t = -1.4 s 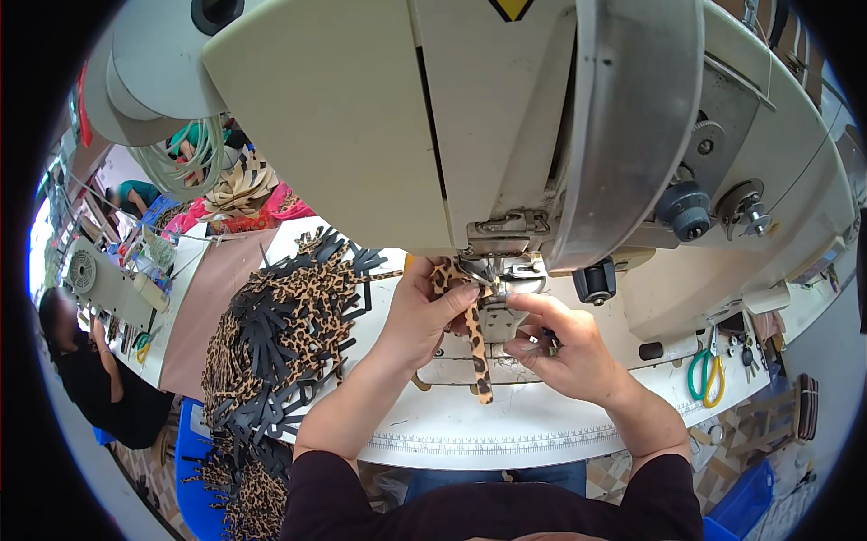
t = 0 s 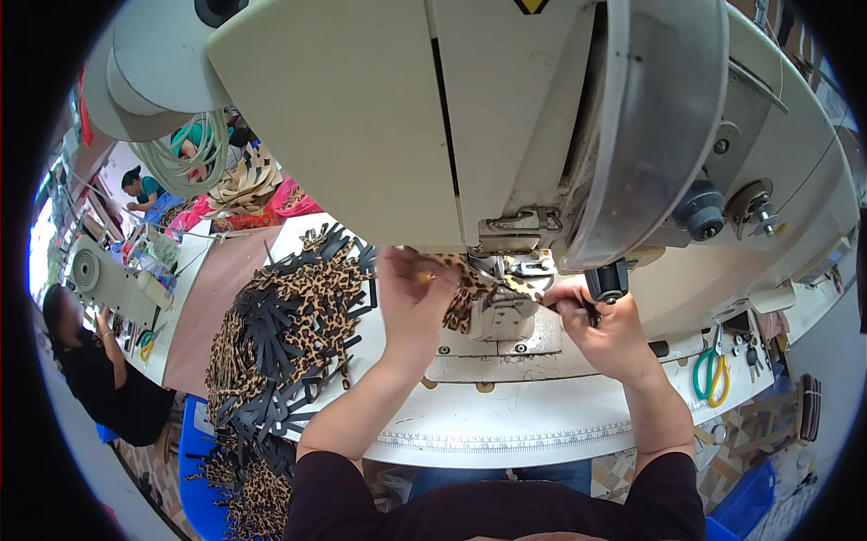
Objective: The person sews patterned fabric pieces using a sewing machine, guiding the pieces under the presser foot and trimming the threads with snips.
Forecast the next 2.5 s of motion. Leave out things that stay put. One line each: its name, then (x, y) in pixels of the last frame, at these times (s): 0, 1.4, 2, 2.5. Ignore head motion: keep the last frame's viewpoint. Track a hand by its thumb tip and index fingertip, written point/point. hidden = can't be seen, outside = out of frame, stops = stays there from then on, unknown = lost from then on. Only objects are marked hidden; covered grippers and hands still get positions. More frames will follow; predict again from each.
leopard-print fabric piece with straps: (470, 288) (495, 289) (485, 315) (469, 350)
small dark thread snips: (589, 312) (554, 341) (557, 349) hidden
left hand: (448, 266)/(417, 241) (484, 291)/(492, 274) (492, 300)/(485, 287) (489, 322)/(486, 292)
right hand: (563, 302)/(553, 297) (536, 335)/(516, 295) (532, 343)/(519, 306) (574, 289)/(590, 287)

